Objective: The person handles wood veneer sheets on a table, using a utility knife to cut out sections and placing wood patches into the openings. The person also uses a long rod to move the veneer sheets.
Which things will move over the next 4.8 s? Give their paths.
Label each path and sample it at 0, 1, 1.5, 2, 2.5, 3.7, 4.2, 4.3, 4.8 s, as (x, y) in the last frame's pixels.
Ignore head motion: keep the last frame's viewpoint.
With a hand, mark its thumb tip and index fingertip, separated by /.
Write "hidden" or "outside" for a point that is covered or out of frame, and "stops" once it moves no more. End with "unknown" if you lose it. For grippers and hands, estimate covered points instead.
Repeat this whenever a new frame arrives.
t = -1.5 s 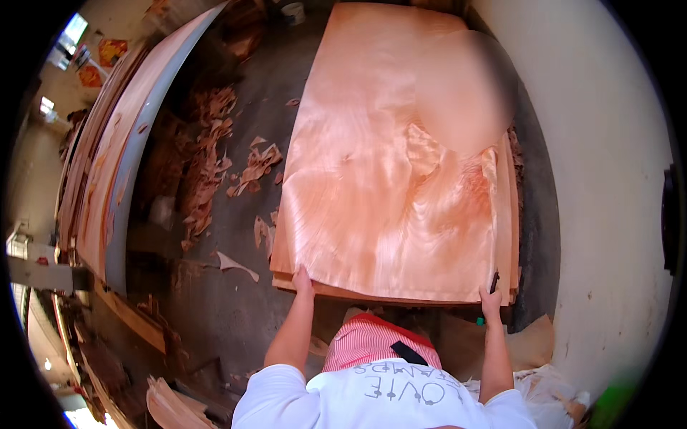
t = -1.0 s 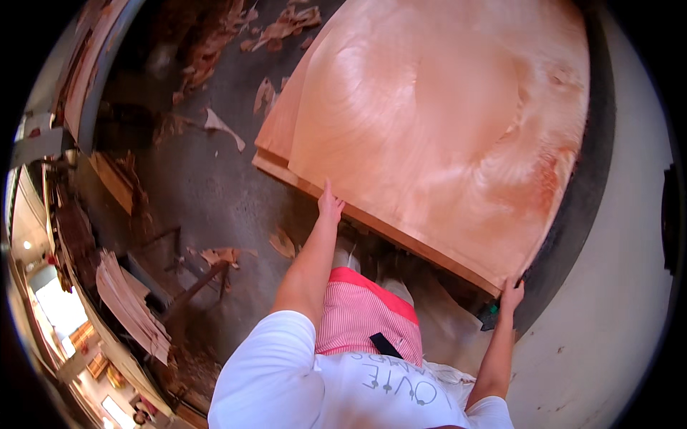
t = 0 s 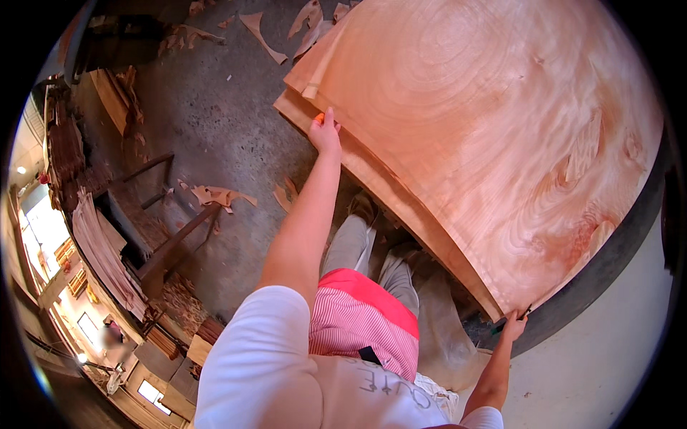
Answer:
large veneer sheet with oval patches: (499, 113) (471, 171) (481, 184) (489, 182) (516, 146) (565, 74) stops
long black rod with green cap: (498, 327) (477, 317) (475, 308) (467, 316) (460, 324) (556, 248) (529, 186) (539, 187) hidden
black utility knife: (524, 313) (505, 303) (497, 295) (493, 292) hidden hidden hidden hidden hidden
left hand: (327, 108)/(329, 113) (367, 156)/(371, 166) (389, 150)/(395, 157) (400, 157)/(400, 157) (400, 156)/(398, 158) (244, 195)/(242, 185) (220, 237)/(223, 220) (217, 237)/(222, 217) (146, 178)/(154, 166)
right hand: (517, 309)/(524, 315) (495, 299)/(504, 305) (490, 293)/(495, 297) (488, 287)/(492, 292) (445, 330)/(443, 334) (357, 343)/(364, 341) (326, 342)/(336, 339) (327, 337)/(336, 335) (267, 269)/(272, 272)

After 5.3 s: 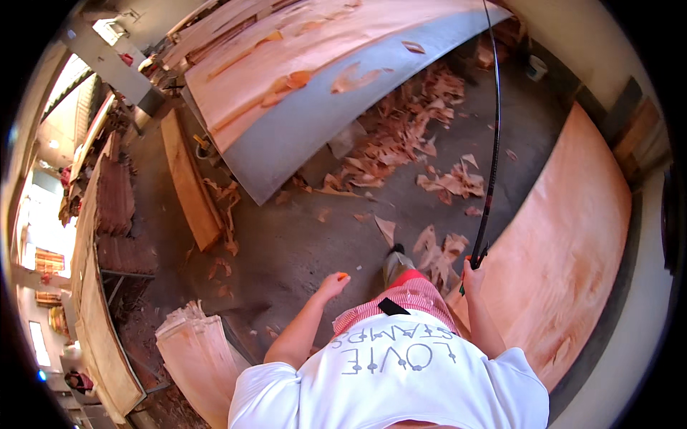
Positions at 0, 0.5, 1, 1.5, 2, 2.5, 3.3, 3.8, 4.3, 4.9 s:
long black rod with green cap: (497, 134) (426, 66) (406, 31) (408, 12) (440, 40) (454, 67) (434, 41) (405, 20) (389, 10) (386, 14)
black utility knife: (482, 255) hidden hidden hidden (460, 86) (472, 96) (450, 82) hidden hidden hidden
crumpled veneer scrap: (288, 86) (288, 86) (298, 92) (343, 87) (417, 76) hidden hidden hidden hidden hidden
curved veneer scrap: (356, 78) (356, 78) (356, 78) (364, 77) (428, 75) hidden hidden hidden hidden hidden
left hand: (349, 280)/(346, 279) (309, 177)/(303, 179) (287, 101)/(273, 99) (342, 102)/(327, 96) (417, 85)/(410, 80) (420, 74)/(413, 69) (354, 87)/(353, 92) (267, 99)/(271, 102) (250, 93)/(254, 96) (259, 97)/(262, 98)
right hand: (467, 260)/(467, 261) (431, 154)/(430, 160) (420, 109)/(422, 114) (427, 98)/(428, 101) (455, 89)/(454, 92) (465, 99)/(465, 102) (444, 85)/(444, 88) (420, 79)/(419, 81) (411, 83)/(411, 85) (398, 77)/(400, 80)

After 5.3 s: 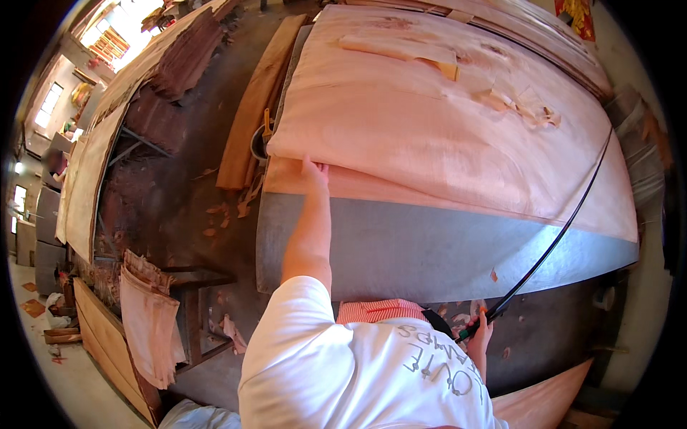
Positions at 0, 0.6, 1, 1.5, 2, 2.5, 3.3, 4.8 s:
large veneer sheet with dark knots: (451, 107) (446, 100) (434, 92) (454, 77) (429, 71) (434, 95) (491, 157) (531, 172)
long black rod with green cap: (564, 231) (555, 209) (550, 207) (550, 205) (561, 208) (573, 210) (541, 215) (506, 177)
black utility knife: hidden hidden hidden hidden hidden hidden (472, 285) (571, 263)
left hand: (305, 152)/(310, 152) (279, 144)/(279, 148) (279, 110)/(277, 120) (279, 20)/(278, 28) (252, 52)/(241, 68) (253, 159)/(251, 167) (336, 241)/(326, 241) (473, 262)/(472, 264)
right hand: (483, 313)/(482, 310) (479, 294)/(478, 293) (476, 293)/(476, 291) (473, 293)/(474, 290) (475, 295)/(476, 293) (505, 282)/(502, 275) (478, 271)/(470, 264) (570, 258)/(563, 263)

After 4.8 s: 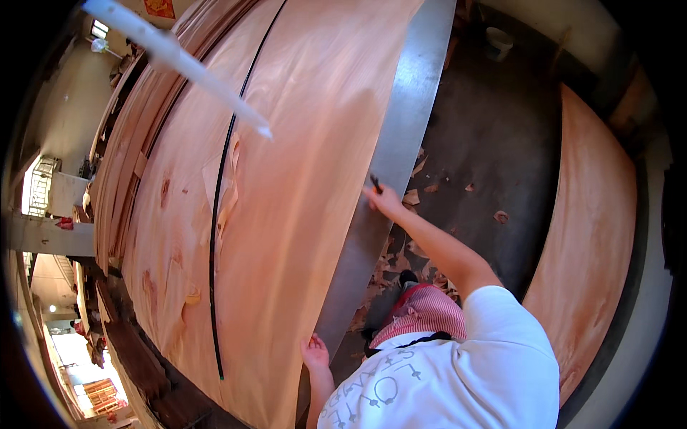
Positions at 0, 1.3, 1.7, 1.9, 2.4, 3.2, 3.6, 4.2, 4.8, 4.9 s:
large veneer sheet with dark knots: (263, 193) (254, 327) stops
black utility knife: (376, 184) (456, 184) (367, 253) (383, 197) (366, 131) (324, 4) (320, 168) (315, 353) (274, 354) (271, 353)
long white tape strip: (182, 64) hidden hidden hidden outside outside (366, 142) (377, 327) (323, 327) (326, 326)
left hand: (300, 340)/(306, 335) (336, 372)/(345, 373) (303, 369)/(284, 371) (306, 372)/(286, 374) (304, 373)/(288, 370) (321, 370)/(311, 366) (307, 373)/(296, 373) (280, 368)/(261, 364) stops
right hand: (364, 192)/(371, 199) (453, 186)/(452, 182) (364, 257)/(358, 254) (369, 192)/(363, 186) outside outside (299, 163)/(291, 161) (314, 363)/(311, 353) (277, 362)/(275, 355) (274, 360)/(273, 354)

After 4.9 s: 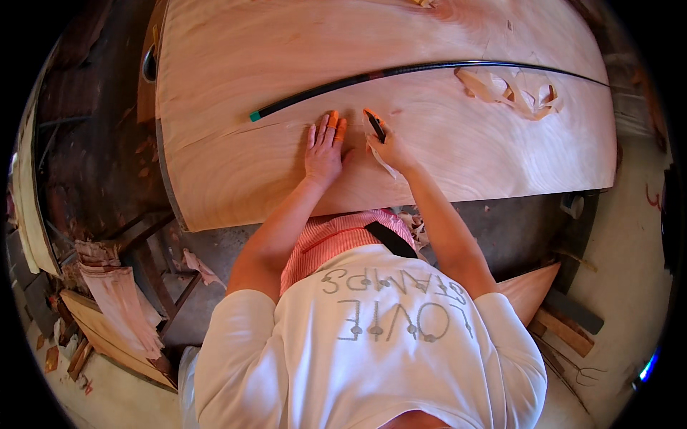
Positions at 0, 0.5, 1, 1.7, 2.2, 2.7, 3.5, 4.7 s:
black utility knife: (376, 127) (366, 124) (383, 152) (393, 157) (414, 216) (351, 256) (279, 183) (293, 144)
long white tape strip: (380, 157) (378, 160) (368, 144) (376, 150) (400, 203) (335, 237) (266, 159) (278, 144)
left hand: (352, 150)/(343, 121) (353, 152)/(357, 126) (356, 152)/(356, 129) (359, 163)/(362, 135) (308, 148)/(307, 120) (255, 151)/(247, 125) (245, 158)/(252, 138) (257, 144)/(269, 137)
right hand: (371, 138)/(369, 128) (365, 132)/(368, 124) (371, 161)/(380, 150) (387, 165)/(388, 168) (403, 207)/(398, 213) (342, 243)/(339, 246) (268, 166)/(268, 163) (281, 155)/(285, 159)

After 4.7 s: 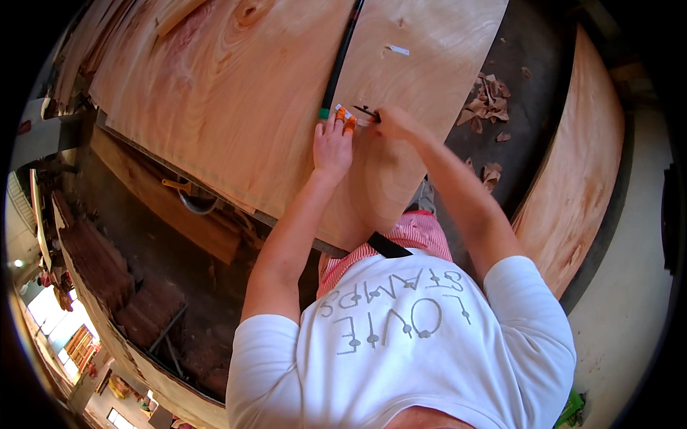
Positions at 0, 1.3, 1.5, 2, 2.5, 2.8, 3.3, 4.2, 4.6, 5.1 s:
black utility knife: (368, 113) (324, 171) (324, 170) (359, 168) (413, 149) (416, 128) (399, 43) (416, 45) (410, 40) (409, 43)
long white tape strip: (361, 122) (315, 181) (315, 181) (320, 185) (318, 188) (318, 188) (318, 188) hidden hidden hidden
left hand: (348, 138)/(349, 125) (313, 206)/(299, 188) (317, 204)/(308, 184) (323, 204)/(331, 186) (325, 190)/(297, 169) (301, 171)/(272, 157) (312, 140)/(293, 121) (385, 102)/(376, 76) stops
right hand: (371, 127)/(376, 129) (324, 181)/(327, 172) (324, 180)/(329, 169) (354, 178)/(356, 177) (399, 143)/(398, 141) (403, 121)/(400, 118) (398, 48)/(396, 40) (410, 52)/(408, 42) (398, 50)/(408, 46) (400, 55)/(404, 47)

